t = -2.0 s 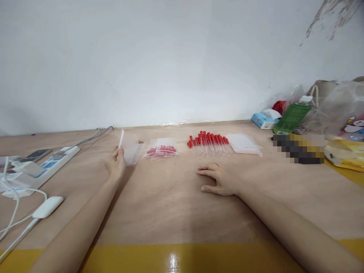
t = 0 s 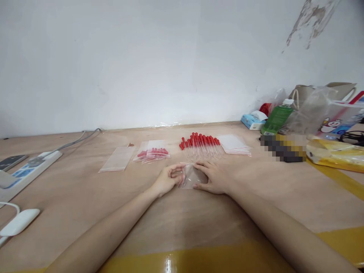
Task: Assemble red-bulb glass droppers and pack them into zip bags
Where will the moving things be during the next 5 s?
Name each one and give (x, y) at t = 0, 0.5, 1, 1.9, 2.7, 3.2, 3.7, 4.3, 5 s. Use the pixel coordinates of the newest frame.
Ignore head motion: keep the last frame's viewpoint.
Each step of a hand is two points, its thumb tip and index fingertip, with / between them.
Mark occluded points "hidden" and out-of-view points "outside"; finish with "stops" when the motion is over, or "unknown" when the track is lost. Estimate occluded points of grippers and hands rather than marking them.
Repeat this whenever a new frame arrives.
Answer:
red-bulb glass dropper: hidden (179, 150) (176, 156) (168, 169) (184, 175) (187, 175) (189, 177) (189, 176) (187, 173)
left hand: (187, 176)/(185, 165) (182, 147)/(181, 147) unknown
right hand: (195, 187)/(193, 166) (195, 187)/(193, 166) (196, 187)/(193, 167) (195, 187)/(193, 167) (191, 189)/(188, 170) (191, 190)/(185, 171) (202, 187)/(195, 166) (196, 189)/(190, 167) (197, 186)/(191, 171)

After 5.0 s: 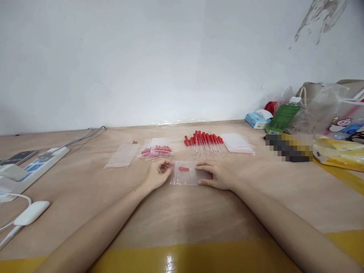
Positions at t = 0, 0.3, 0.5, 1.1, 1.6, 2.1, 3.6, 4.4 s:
red-bulb glass dropper: hidden hidden (187, 144) (179, 145) (155, 161) (177, 172) (192, 174) (192, 174)
red-bulb glass dropper: hidden hidden hidden hidden hidden hidden (193, 144) (156, 161)
left hand: (173, 168)/(174, 166) (185, 149)/(186, 150) (188, 142)/(186, 144) (176, 136)/(174, 130) (150, 157)/(146, 152) (171, 176)/(170, 171) (200, 143)/(196, 138) (162, 166)/(147, 149)

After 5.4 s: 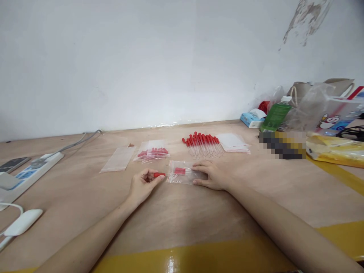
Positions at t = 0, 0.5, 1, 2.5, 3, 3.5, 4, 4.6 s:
clear zip bag: (187, 173) (187, 175) (185, 178) (188, 178) stops
red-bulb glass dropper: (167, 175) (179, 178) (180, 183) (187, 180) stops
red-bulb glass dropper: hidden hidden hidden hidden (166, 146) (154, 166) (166, 173) (173, 173)
left hand: (163, 177)/(159, 173) (169, 179)/(170, 174) (175, 182)/(168, 185) unknown

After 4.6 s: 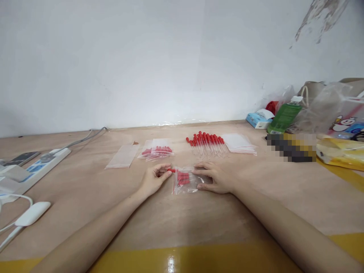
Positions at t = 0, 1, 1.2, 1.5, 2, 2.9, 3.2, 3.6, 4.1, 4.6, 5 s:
red-bulb glass dropper: (177, 171) (178, 169) (178, 169) (181, 172) (186, 172) (189, 168) stops
red-bulb glass dropper: (191, 144) (191, 144) (191, 144) (191, 144) (191, 144) (191, 144) (191, 144) (191, 144) (188, 144) (184, 144) (154, 166)
left hand: (172, 173)/(171, 165) (173, 169)/(170, 167) (172, 170)/(168, 167) (174, 173)/(172, 167) (178, 173)/(179, 168) (176, 178)/(169, 178) (174, 171)/(174, 170) (167, 170)/(179, 160) (188, 139)/(184, 139) (185, 136)/(182, 131) (148, 159)/(145, 153)
right hand: (199, 188)/(192, 173) (199, 181)/(197, 163) (199, 183)/(196, 167) (199, 184)/(195, 168) (199, 185)/(195, 168) (199, 190)/(192, 170) (199, 189)/(194, 170) (199, 188)/(193, 171) (200, 177)/(192, 171) stops

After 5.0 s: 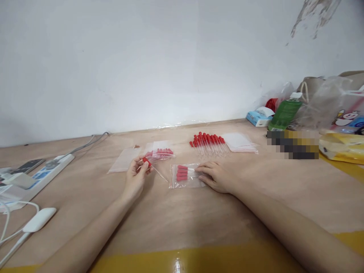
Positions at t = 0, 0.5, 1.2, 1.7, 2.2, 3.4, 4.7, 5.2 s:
clear zip bag: (189, 176) (189, 176) (191, 174) (191, 175) (184, 175) (184, 179) (171, 147) (170, 148)
red-bulb glass dropper: (155, 168) (156, 170) (175, 182) (182, 182) hidden hidden hidden hidden
left hand: (149, 161)/(146, 156) (152, 167)/(149, 163) (167, 183)/(167, 180) (175, 184)/(177, 178) (167, 176)/(166, 174) (168, 181)/(166, 177) (172, 144)/(171, 145) (137, 152)/(133, 151)
right hand: (201, 177)/(195, 171) (201, 177)/(195, 172) (200, 186)/(195, 170) (199, 188)/(195, 171) (199, 188)/(193, 169) (200, 191)/(193, 173) (203, 172)/(199, 165) (202, 175)/(198, 168)

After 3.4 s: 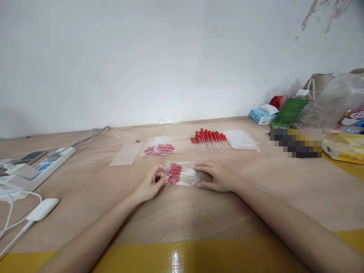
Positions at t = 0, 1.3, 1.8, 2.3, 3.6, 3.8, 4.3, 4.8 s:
clear zip bag: (184, 174) (172, 142) stops
clear zip bag: (126, 154) (126, 154) (125, 155) (127, 168) (188, 178) (187, 178) (189, 176) (190, 175)
red-bulb glass dropper: hidden hidden hidden hidden (204, 137) (204, 137) (221, 148) (218, 159)
left hand: (168, 176)/(166, 172) (173, 140)/(172, 140) (138, 147)/(134, 146) (126, 168)/(125, 171) (180, 189)/(186, 179) (180, 186)/(187, 178) (182, 184)/(188, 175) (182, 184)/(188, 175)
right hand: (200, 187)/(193, 169) (204, 168)/(200, 161) (203, 170)/(198, 164) (203, 171)/(198, 165) (201, 129)/(204, 129) (201, 130)/(202, 130) (224, 138)/(227, 138) (221, 150)/(225, 150)

